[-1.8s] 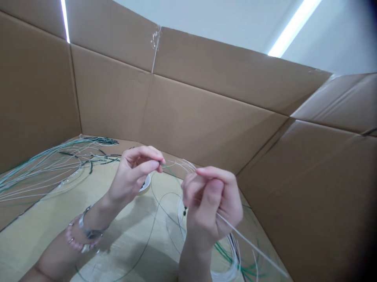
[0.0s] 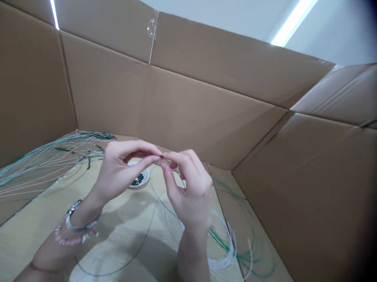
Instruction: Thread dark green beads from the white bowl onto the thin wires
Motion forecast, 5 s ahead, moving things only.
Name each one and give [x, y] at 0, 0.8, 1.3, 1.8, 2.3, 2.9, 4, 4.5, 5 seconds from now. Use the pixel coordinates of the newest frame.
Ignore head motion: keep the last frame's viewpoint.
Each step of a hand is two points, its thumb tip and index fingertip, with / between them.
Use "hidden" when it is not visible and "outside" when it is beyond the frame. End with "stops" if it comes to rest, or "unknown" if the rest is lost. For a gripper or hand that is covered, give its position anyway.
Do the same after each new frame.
pair of thin green and white wires: [167, 161] [159, 156] [146, 144] [147, 145] [147, 144] [160, 148] [171, 152] [176, 153] [175, 164]
dark green bead: [162, 157] [171, 164] [173, 165] [171, 169] [170, 170] hidden hidden hidden hidden
left hand: [159, 158]/[162, 155] [138, 141]/[142, 139] [102, 116]/[100, 112] [101, 115]/[98, 107] [104, 116]/[99, 109] [156, 146]/[157, 148] [152, 172]/[151, 168] [155, 163]/[152, 163] [164, 156]/[161, 152]
right hand: [166, 163]/[163, 157] [171, 166]/[171, 167] [174, 169]/[174, 171] [172, 172]/[174, 174] [172, 173]/[172, 176] [159, 147]/[157, 146] [172, 145]/[167, 154] [172, 148]/[170, 152] [170, 164]/[167, 165]

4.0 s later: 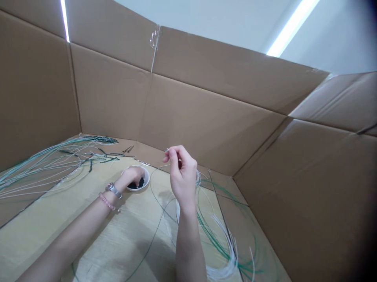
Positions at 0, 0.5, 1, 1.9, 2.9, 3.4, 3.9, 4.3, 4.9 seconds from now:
pair of thin green and white wires: [171, 155] [175, 156] [173, 166] [168, 166] [167, 165] [169, 165] stops
left hand: [152, 176]/[151, 172] [155, 166]/[152, 167] [164, 159]/[160, 155] [165, 163]/[163, 159] [165, 168]/[161, 158] [161, 164]/[153, 147] [165, 164]/[156, 157] stops
right hand: [172, 149]/[167, 157] [171, 152]/[169, 155] [169, 167]/[166, 167] [168, 169]/[166, 171] [170, 168]/[165, 165] [173, 168]/[168, 168] stops

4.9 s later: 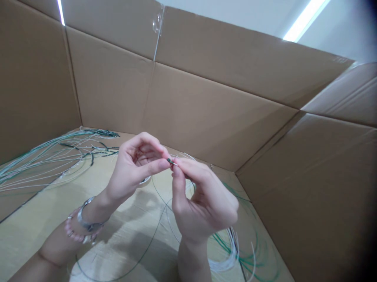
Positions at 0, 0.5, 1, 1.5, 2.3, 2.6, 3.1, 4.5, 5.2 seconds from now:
pair of thin green and white wires: [176, 164] [169, 163] [174, 159] [170, 165] [170, 165] [170, 166] [170, 165] [168, 153] [176, 157]
left hand: [170, 161]/[160, 153] [166, 165]/[161, 156] [160, 160]/[149, 156] [161, 165]/[153, 162] [160, 165]/[153, 162] [162, 164]/[152, 161] [161, 169]/[161, 163] [161, 151]/[154, 141] [154, 150]/[151, 151]
right hand: [177, 165]/[172, 165] [172, 165]/[167, 164] [180, 163]/[178, 163] [176, 164]/[173, 166] [176, 164]/[171, 167] [175, 166]/[171, 169] [176, 169]/[172, 167] [167, 151]/[166, 158] [169, 151]/[169, 160]

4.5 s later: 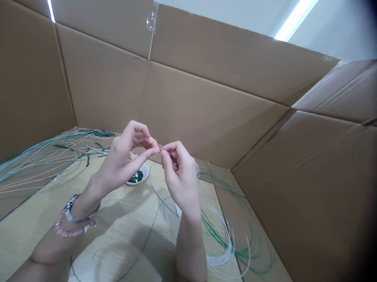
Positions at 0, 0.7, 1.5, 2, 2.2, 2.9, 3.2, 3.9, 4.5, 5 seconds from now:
pair of thin green and white wires: [163, 151] [171, 155] [168, 153] [176, 154] [176, 155] [174, 165] [171, 165] [176, 173] [172, 165] [172, 164]
dark green bead: hidden hidden hidden hidden [161, 147] [159, 155] [157, 155] [159, 156] [160, 158] [161, 158]
left hand: [156, 150]/[149, 139] [150, 149]/[147, 150] unknown
right hand: [162, 150]/[161, 156] [164, 149]/[164, 158] [159, 153]/[159, 160] [167, 154]/[165, 158] [177, 157]/[175, 161] [177, 166]/[169, 165] [172, 168]/[167, 166] [176, 175]/[177, 169] [175, 165]/[171, 165] [174, 165]/[170, 165]

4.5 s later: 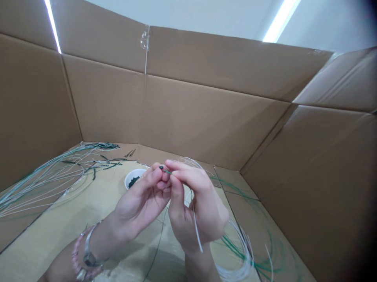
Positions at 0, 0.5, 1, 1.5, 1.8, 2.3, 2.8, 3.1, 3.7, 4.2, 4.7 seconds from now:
dark green bead: [161, 168] [162, 168] [162, 168] [165, 173] [167, 173] [164, 169] [160, 168] [162, 168] [160, 169] [161, 163] [161, 167]
left hand: [166, 165]/[159, 169] [167, 166]/[159, 169] [168, 167]/[159, 169] [170, 173]/[163, 170] [170, 174]/[161, 171] [169, 168]/[161, 171] [160, 174]/[159, 170] [160, 175]/[160, 171] [164, 168]/[161, 168] [164, 164]/[159, 164] [164, 169]/[158, 168]
right hand: [174, 174]/[169, 174] [173, 174]/[169, 175] [171, 174]/[166, 174] [179, 177]/[179, 175] [182, 174]/[178, 175] [178, 175]/[176, 174] [169, 175]/[167, 176] [169, 174]/[166, 175] [165, 175]/[164, 175] [196, 178]/[172, 162] [194, 178]/[184, 185]

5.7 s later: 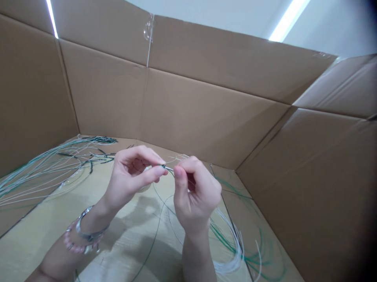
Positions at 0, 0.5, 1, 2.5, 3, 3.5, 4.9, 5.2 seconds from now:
pair of thin green and white wires: [171, 170] [168, 167] [162, 169] [169, 159] [172, 159] [167, 163] [173, 169] [173, 169]
left hand: [167, 168]/[163, 165] [166, 168]/[169, 169] [157, 159]/[157, 167] [146, 177]/[144, 174] [155, 177]/[154, 173] [159, 154]/[156, 155] [158, 156]/[158, 158] [158, 160]/[158, 158]
right hand: [175, 166]/[174, 181] [169, 164]/[169, 175] [160, 164]/[160, 167] [169, 158]/[168, 165] [173, 159]/[171, 166] [168, 163]/[168, 169] [174, 171]/[173, 169] [172, 171]/[172, 170]

